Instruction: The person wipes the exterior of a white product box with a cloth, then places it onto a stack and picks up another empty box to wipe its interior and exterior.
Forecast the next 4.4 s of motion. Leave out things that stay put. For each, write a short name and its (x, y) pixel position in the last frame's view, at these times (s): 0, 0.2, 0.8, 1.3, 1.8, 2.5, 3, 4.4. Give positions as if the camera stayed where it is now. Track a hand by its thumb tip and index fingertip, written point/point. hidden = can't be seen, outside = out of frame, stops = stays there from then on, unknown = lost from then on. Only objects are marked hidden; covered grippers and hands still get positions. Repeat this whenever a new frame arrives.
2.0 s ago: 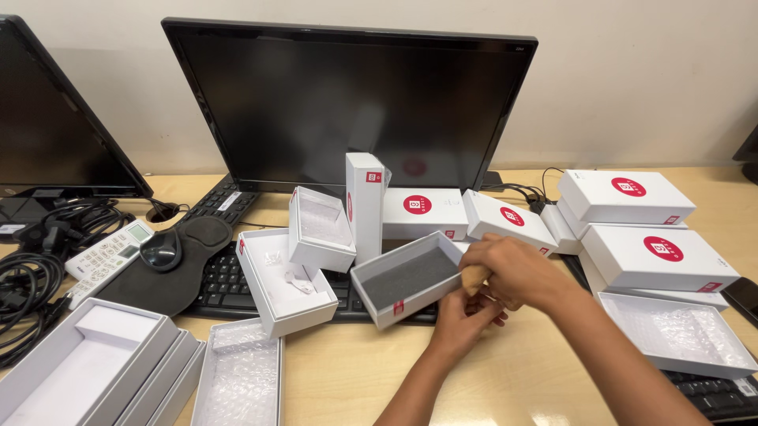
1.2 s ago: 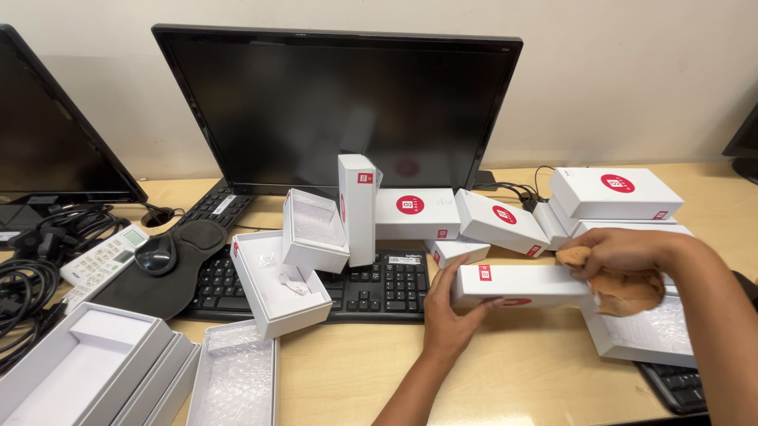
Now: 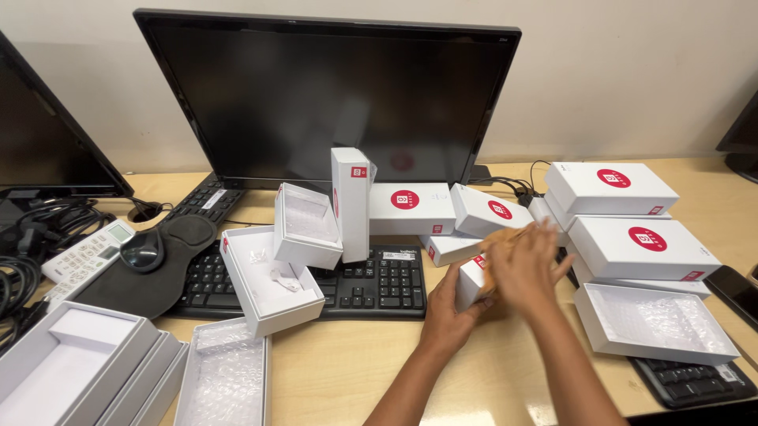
tan cloth: (497, 248) (456, 269) (501, 244) (498, 265) (471, 276) (508, 252) (506, 253) (474, 246)
white box lid with red logo: (480, 273) (514, 251) (485, 274) (500, 265) (513, 254) (490, 270) (489, 272) (473, 289)
left hand: (487, 303)/(471, 257) (484, 296)/(473, 268) (491, 303)/(472, 260) (486, 306)/(471, 265) (489, 300)/(477, 269) (488, 303)/(472, 271) (489, 302)/(468, 272) (493, 302)/(476, 271)
right hand: (496, 244)/(535, 223) (462, 269)/(481, 239) (498, 252)/(504, 238) (504, 273)/(493, 253) (487, 279)/(482, 257) (517, 252)/(516, 239) (520, 249)/(515, 239) (468, 238)/(475, 230)

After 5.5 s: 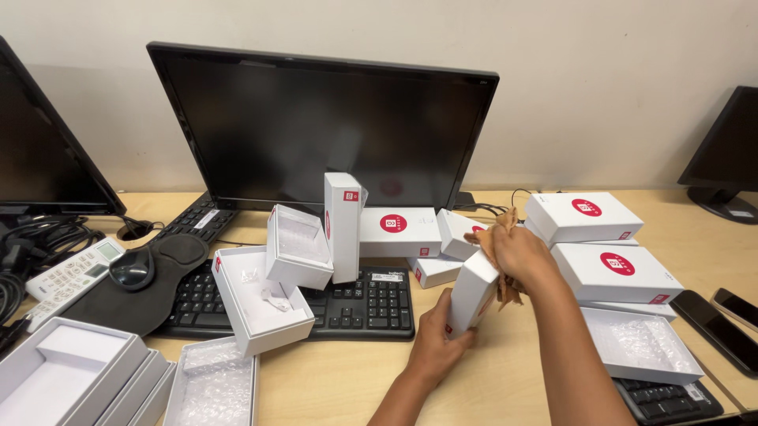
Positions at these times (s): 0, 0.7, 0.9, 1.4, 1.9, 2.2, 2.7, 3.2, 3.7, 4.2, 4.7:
tan cloth: (497, 251) (481, 235) (488, 251) (457, 258) (505, 254) (507, 265) (445, 288) (495, 268) (465, 284) (481, 262) (486, 256)
white box lid with red logo: (476, 288) (468, 292) (472, 288) (458, 309) (481, 282) (485, 281) (516, 286) (481, 298) (480, 287) (469, 297) (472, 293)
right hand: (496, 225)/(497, 251) (476, 234)/(493, 216) (485, 224)/(496, 222) (456, 260)/(487, 227) (507, 219)/(496, 234) (517, 228)/(502, 229) (448, 272)/(466, 285) (510, 258)/(518, 254) (478, 275)/(469, 262) (488, 266)/(505, 245) (499, 253)/(502, 242)

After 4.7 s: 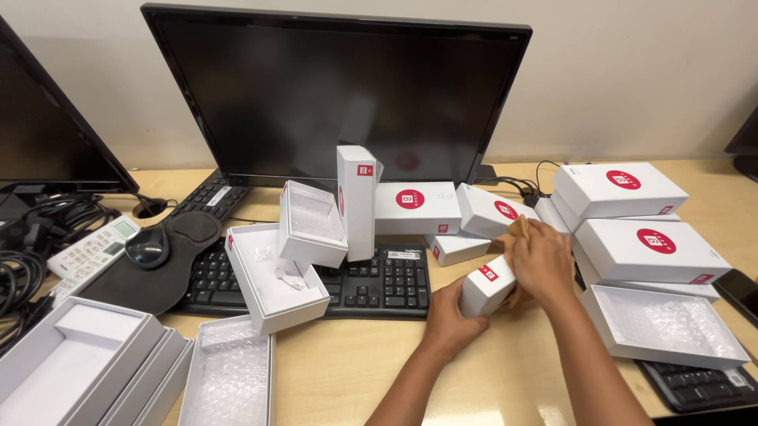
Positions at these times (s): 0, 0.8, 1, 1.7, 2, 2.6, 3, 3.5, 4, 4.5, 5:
tan cloth: (513, 243) (553, 272) (526, 241) (532, 249) (499, 284) (540, 242) (538, 283) stops
white box lid with red logo: (494, 280) (509, 281) (496, 284) (496, 286) (503, 274) (498, 286) (472, 252) (466, 250) (448, 238) (539, 275) (573, 281)
white box tray with bubble wrap: (664, 325) (664, 325) (664, 325) (664, 325) (664, 325) (664, 325) (664, 325) (636, 310) (526, 262) (580, 279) (525, 290)
left hand: (488, 320)/(483, 279) (483, 287)/(476, 266) (466, 271)/(473, 264) (455, 265)/(474, 266) (453, 263)/(474, 267) (453, 266)/(473, 269) (410, 256)/(440, 250) (405, 255)/(438, 248) (387, 256)/(421, 248) (486, 280)/(499, 267) (520, 283)/(499, 288)
right hand: (523, 237)/(527, 226) (559, 229)/(538, 239) (532, 240)/(540, 241) (520, 252)/(542, 239) (485, 303)/(508, 271) (534, 243)/(540, 237) (590, 290)/(622, 285) (576, 329)/(586, 317) (510, 320)/(510, 311) (508, 294)/(561, 274) (576, 299)/(578, 279)

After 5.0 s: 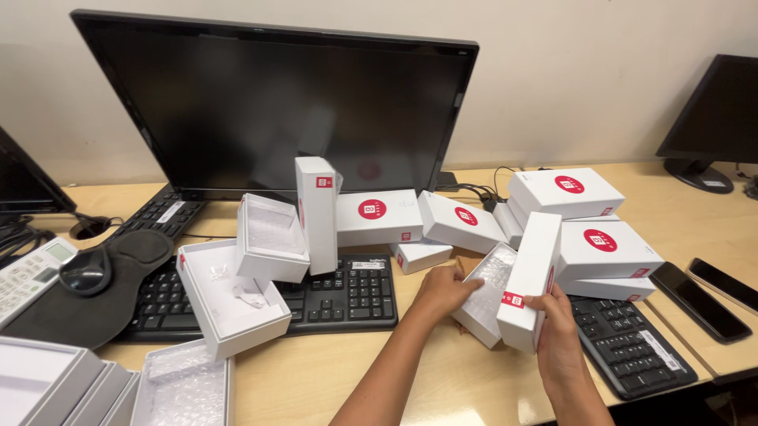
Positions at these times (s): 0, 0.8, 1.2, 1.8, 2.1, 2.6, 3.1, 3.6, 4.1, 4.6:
white box lid with red logo: (531, 279) (540, 282) (540, 269) (498, 266) (489, 267) (500, 270) (631, 226) (612, 227) stops
white box tray with bubble wrap: (488, 290) (506, 284) (487, 269) (471, 258) hidden hidden hidden hidden hidden hidden
left hand: (482, 283)/(463, 289) (502, 286)/(492, 260) (489, 269)/(481, 250) (476, 262)/(473, 240) (465, 252)/(486, 252) (457, 250)/(478, 259) (489, 331)/(472, 288) stops
right hand: (532, 297)/(535, 277) (545, 311)/(538, 283) (554, 303)/(523, 272) (503, 283)/(525, 250) (486, 278)/(514, 254) (521, 270)/(501, 268) (627, 228)/(626, 238) (621, 228)/(639, 252) (618, 232)/(684, 246) (353, 250)/(369, 232)

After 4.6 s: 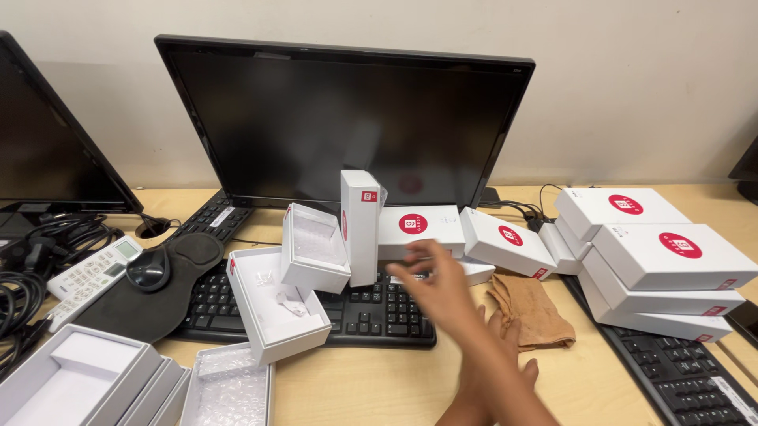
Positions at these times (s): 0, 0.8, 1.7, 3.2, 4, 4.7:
white box lid with red logo: (360, 227) (370, 228) (486, 326) (477, 325) (473, 321) (457, 308)
white box tray with bubble wrap: hidden hidden (488, 296) (470, 280) (463, 274) (469, 274)
left hand: (535, 364)/(514, 318) (535, 365)/(512, 320) (514, 343)/(502, 315) (508, 356)/(496, 299) (498, 349)/(488, 294) (470, 326)/(464, 285)
right hand: (393, 268)/(409, 250) (400, 246)/(387, 242) (527, 337)/(521, 317) (479, 306)/(476, 301) (476, 292)/(478, 281) (482, 310)/(493, 302)

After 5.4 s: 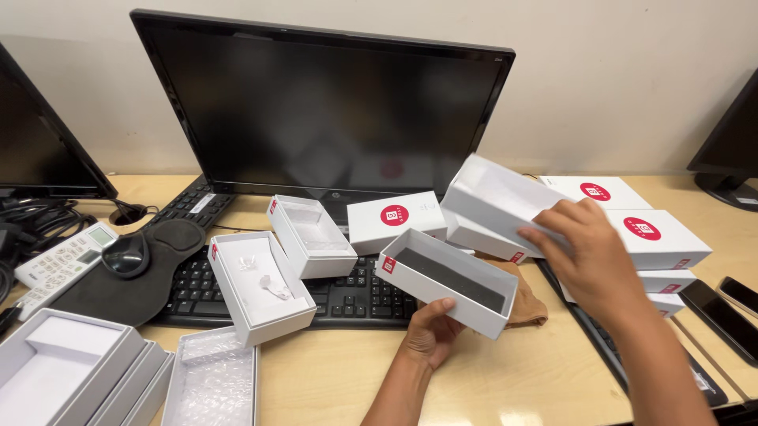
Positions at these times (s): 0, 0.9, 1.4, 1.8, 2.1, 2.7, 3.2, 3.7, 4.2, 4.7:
tan cloth: (527, 302) (527, 302) (527, 302) (527, 302) (529, 307) (543, 262) (551, 246) (517, 267) (534, 242) (518, 245)
white box lid with red logo: (447, 282) (500, 337) (550, 317) (542, 308) (504, 277) (494, 296) (499, 292) (511, 271) (492, 294) (488, 292)
white box tray with bubble wrap: (507, 204) (403, 271) stops
left hand: (450, 301)/(456, 273) (497, 355)/(507, 328) (505, 347)/(494, 285) (514, 346)/(498, 310) (498, 310)/(481, 290) (499, 322)/(488, 305) (492, 331)/(484, 317) (498, 322)/(486, 315) (492, 325)/(485, 314) (499, 319)/(487, 311)
right hand: (522, 234)/(535, 230) (439, 258)/(431, 238) (575, 355)/(582, 319) (582, 315)/(566, 284) (515, 295)/(543, 284) (530, 293)/(518, 262) (522, 259)/(521, 241) (486, 292)/(494, 282) (515, 258)/(517, 243) (501, 279)/(502, 262)

